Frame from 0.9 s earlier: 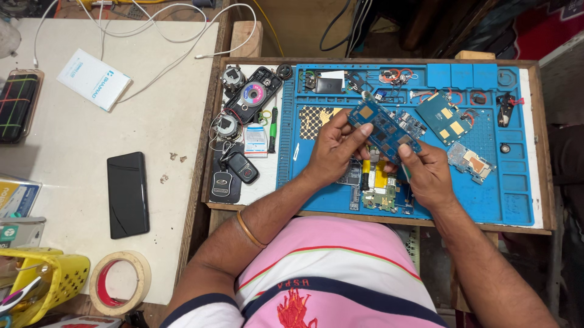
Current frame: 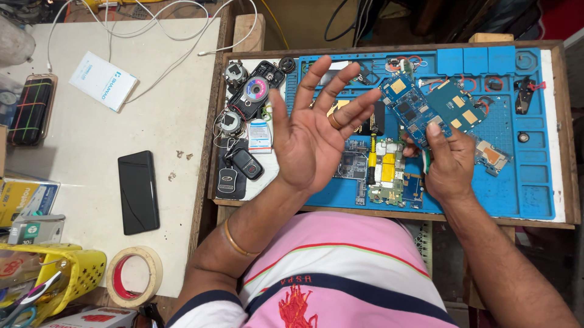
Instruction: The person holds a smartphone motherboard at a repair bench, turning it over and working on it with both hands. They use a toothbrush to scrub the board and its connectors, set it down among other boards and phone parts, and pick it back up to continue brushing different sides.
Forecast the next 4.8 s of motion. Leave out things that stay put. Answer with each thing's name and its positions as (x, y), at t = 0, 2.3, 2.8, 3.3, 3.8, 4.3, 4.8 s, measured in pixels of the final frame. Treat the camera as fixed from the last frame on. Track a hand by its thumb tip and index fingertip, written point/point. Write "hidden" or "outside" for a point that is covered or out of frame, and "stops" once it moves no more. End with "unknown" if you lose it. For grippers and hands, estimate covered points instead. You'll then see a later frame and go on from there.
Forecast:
blue phone motherboard with screen and keypad: (415, 111) (433, 87) (453, 85) (424, 116) (424, 116) (411, 112) (418, 108)
green and white toothbrush: (417, 118) (436, 93) (452, 93) (435, 117) (429, 119) stops
right hand: (433, 126)/(414, 127) (456, 104)/(433, 113) (467, 114)/(449, 119) (444, 134)/(431, 132) (437, 136)/(427, 135) (438, 132)/(424, 143) (446, 128)/(429, 136)

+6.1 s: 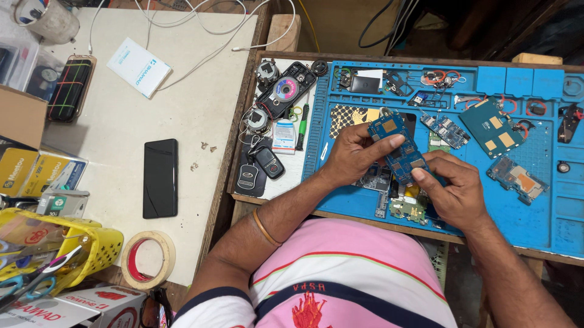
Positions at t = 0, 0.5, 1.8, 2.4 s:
left hand: (395, 143)/(398, 144) (393, 139)/(399, 137) (392, 133)/(393, 148) (400, 142)/(384, 153)

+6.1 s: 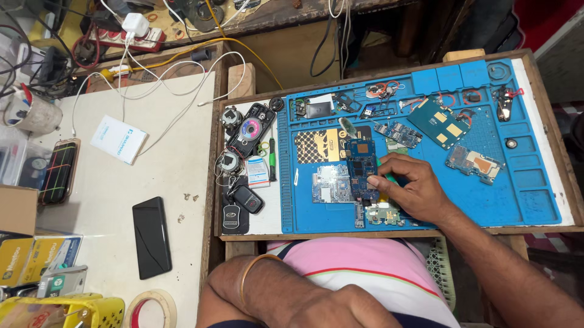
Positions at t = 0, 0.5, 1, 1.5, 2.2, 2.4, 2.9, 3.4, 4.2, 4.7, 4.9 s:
blue phone motherboard with screen and keypad: (362, 164) (359, 163) (377, 148) (367, 155) (368, 158) (366, 160) (361, 164) (359, 166) (366, 161) stops
green and white toothbrush: (375, 159) (375, 164) (388, 138) (377, 147) (376, 146) (375, 146) (371, 155) (371, 157) (381, 147) stops
left hand: outside outside (372, 173)/(357, 157) (355, 157)/(350, 132) (361, 162)/(354, 147) (359, 159)/(352, 157) (355, 157)/(350, 149) (356, 158)/(347, 160) (354, 158)/(350, 157) (355, 158)/(353, 160) (352, 155)/(352, 156)
right hand: (372, 183)/(377, 183) (370, 183)/(374, 181) (386, 160)/(386, 166) (373, 168)/(377, 173) (377, 170)/(378, 172) (378, 171)/(375, 170) (371, 177)/(372, 177) (370, 178)/(372, 178) (378, 170)/(377, 168) (382, 167)/(381, 165) (382, 166)/(378, 165)

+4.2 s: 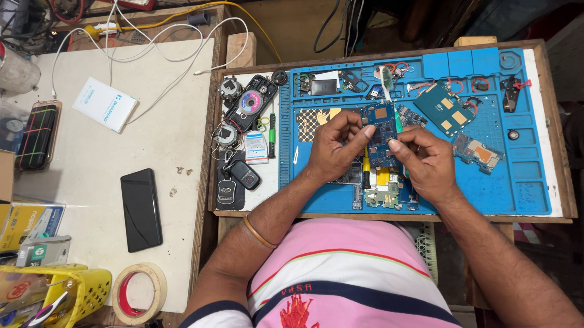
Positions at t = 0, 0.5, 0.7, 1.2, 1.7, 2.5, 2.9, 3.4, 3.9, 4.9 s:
blue phone motherboard with screen and keypad: (381, 136) (382, 133) (381, 134) (375, 124) (374, 123) (397, 135) (396, 129) (399, 125) (396, 126) (386, 140)
green and white toothbrush: (398, 122) (401, 119) (398, 120) hidden hidden (421, 102) (415, 105) stops
left hand: (370, 132)/(364, 130) (371, 132)/(367, 134) (367, 128)/(366, 130) (359, 118)/(360, 124) (358, 116)/(360, 123) (386, 148)/(387, 143) (383, 142)/(385, 137) (382, 140)/(383, 135) (378, 130)/(381, 133) (377, 128)/(379, 138)
right hand: (393, 147)/(392, 144) (398, 143)/(395, 142) (398, 142)/(393, 142) (389, 149)/(384, 147) (389, 149)/(386, 151) (439, 117)/(427, 137) (441, 119)/(415, 135) (428, 121)/(414, 134) (431, 124)/(415, 136) (413, 125)/(408, 135)

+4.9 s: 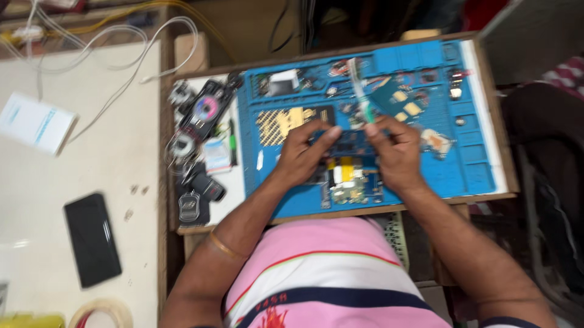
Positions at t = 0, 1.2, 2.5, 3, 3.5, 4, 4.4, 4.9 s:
blue phone motherboard with screen and keypad: (345, 143) (329, 131) (326, 136) (335, 135) (337, 133) (337, 137) (339, 131) (341, 139)
green and white toothbrush: (367, 109) (360, 105) (363, 105) (368, 107) (356, 119) (360, 118) (364, 110) (363, 112)
left hand: (335, 133)/(338, 142) (311, 118)/(314, 130) (291, 113)/(312, 123) (314, 149)/(321, 132) (299, 116)/(323, 129) (301, 118)/(325, 138) (302, 113)/(325, 136) (320, 120)/(331, 126)
right hand: (368, 128)/(365, 136) (365, 125)/(355, 135) (356, 143)/(348, 121) (384, 125)/(354, 125) (379, 125)/(354, 138) (377, 123)/(356, 138) (367, 133)/(356, 135) (362, 132)/(357, 140)

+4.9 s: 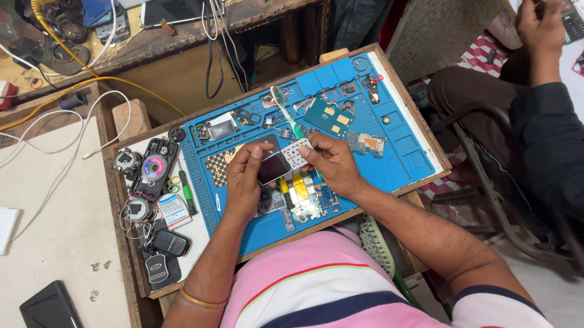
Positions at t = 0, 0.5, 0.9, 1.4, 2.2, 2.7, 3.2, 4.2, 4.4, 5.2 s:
blue phone motherboard with screen and keypad: (284, 161) (283, 159) (281, 160) (280, 160) (283, 159) (277, 153) (282, 147) (285, 145) (281, 145) (271, 145)
left hand: (257, 150)/(272, 152) (262, 152)/(266, 158) (268, 157)/(263, 158) (265, 156)/(262, 159) (264, 154)/(267, 161) (260, 155)/(260, 151) (275, 162)/(270, 152) (266, 155)/(263, 143) (262, 155)/(254, 136) (250, 149)/(247, 137)
right hand: (302, 150)/(300, 159) (305, 150)/(298, 154) (304, 151)/(298, 157) (304, 152)/(299, 158) (307, 151)/(303, 157) (309, 153)/(297, 153) (315, 142)/(298, 155) (307, 147)/(304, 162) (305, 150)/(302, 160) (297, 162)/(298, 164)

